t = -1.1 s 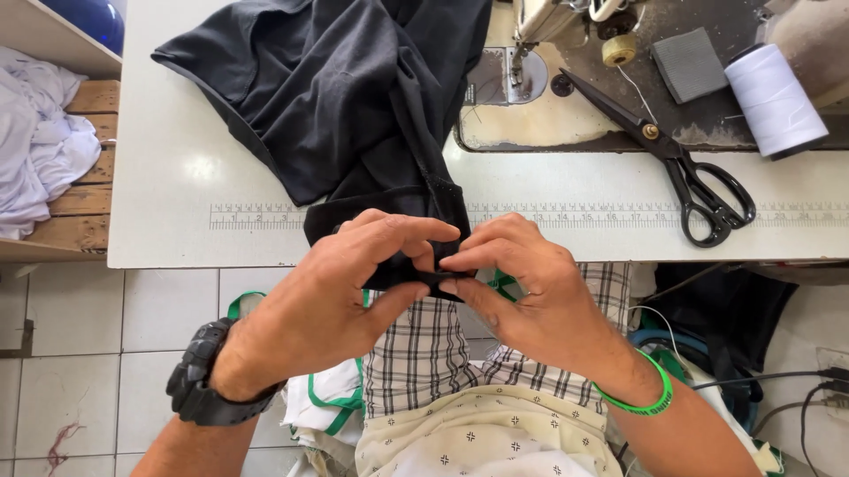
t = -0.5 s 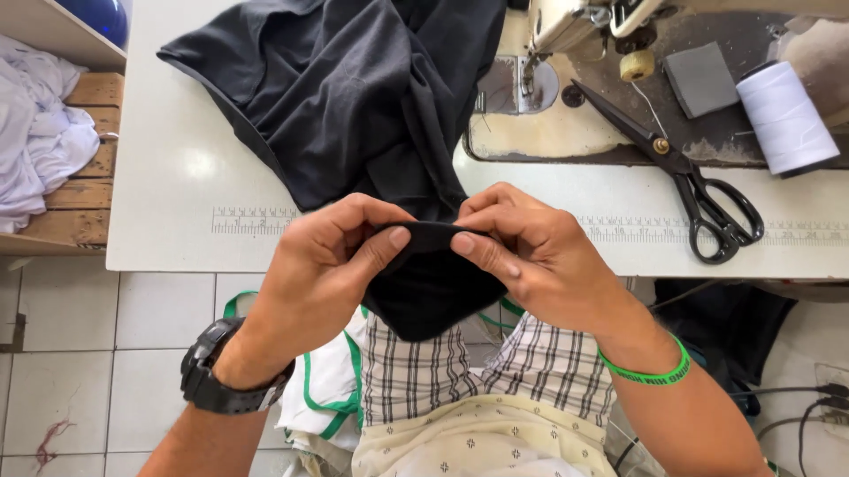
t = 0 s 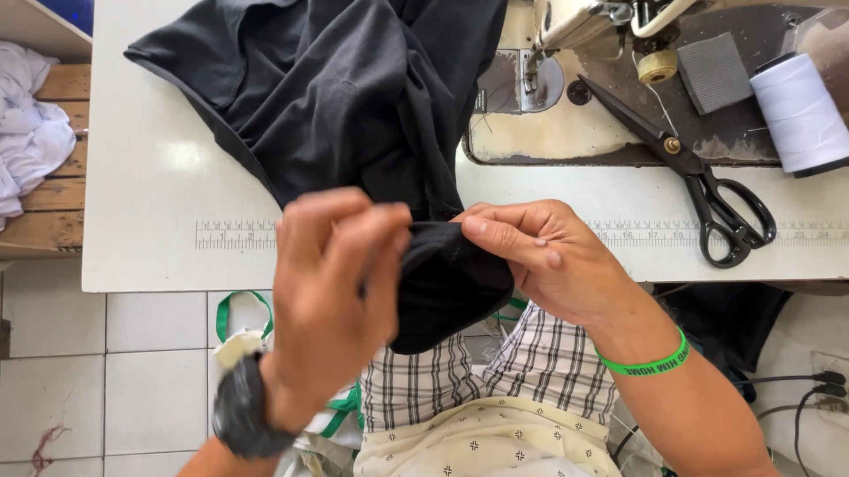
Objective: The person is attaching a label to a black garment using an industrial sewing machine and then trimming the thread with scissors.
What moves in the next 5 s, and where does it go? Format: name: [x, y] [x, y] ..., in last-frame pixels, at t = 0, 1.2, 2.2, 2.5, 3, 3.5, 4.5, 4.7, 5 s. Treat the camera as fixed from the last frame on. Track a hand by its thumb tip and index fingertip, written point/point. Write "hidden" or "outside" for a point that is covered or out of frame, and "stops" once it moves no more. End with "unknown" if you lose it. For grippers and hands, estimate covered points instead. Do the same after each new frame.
black garment: [356, 122] [374, 116] [377, 113] [372, 118] [380, 118] [380, 117] [374, 118] [376, 121] [371, 116]
left hand: [394, 230]/[400, 212] [438, 252]/[451, 246] [421, 236]/[424, 224] [387, 207]/[383, 183] [458, 280]/[476, 266] [476, 300]/[469, 290] [471, 285]/[464, 278] [472, 286]/[472, 277] [452, 285]/[435, 250]
right hand: [469, 226]/[441, 246] [475, 233]/[475, 278] [469, 213]/[498, 256] [462, 219]/[521, 259] [473, 216]/[500, 262] [477, 211]/[513, 260] [474, 217]/[487, 259] [474, 226]/[470, 252] [486, 224]/[486, 249]

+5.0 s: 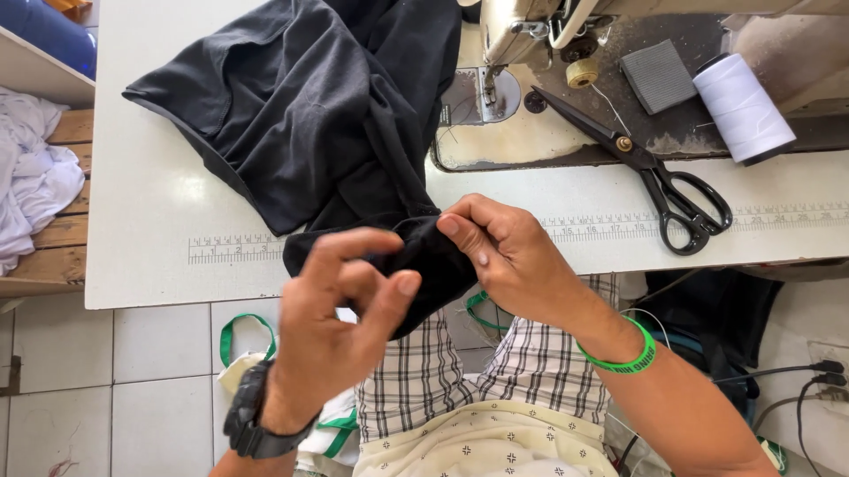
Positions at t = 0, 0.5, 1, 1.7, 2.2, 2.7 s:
left hand: [408, 276]/[391, 246] [382, 270]/[393, 261] [356, 243]/[367, 213] [381, 241]/[387, 233] [394, 260]/[396, 254] [393, 258]/[394, 255]
right hand: [444, 223]/[448, 247] [446, 254]/[441, 252] [432, 256]/[424, 255] [431, 247]/[426, 253] [439, 232]/[434, 236] [433, 241]/[431, 244]

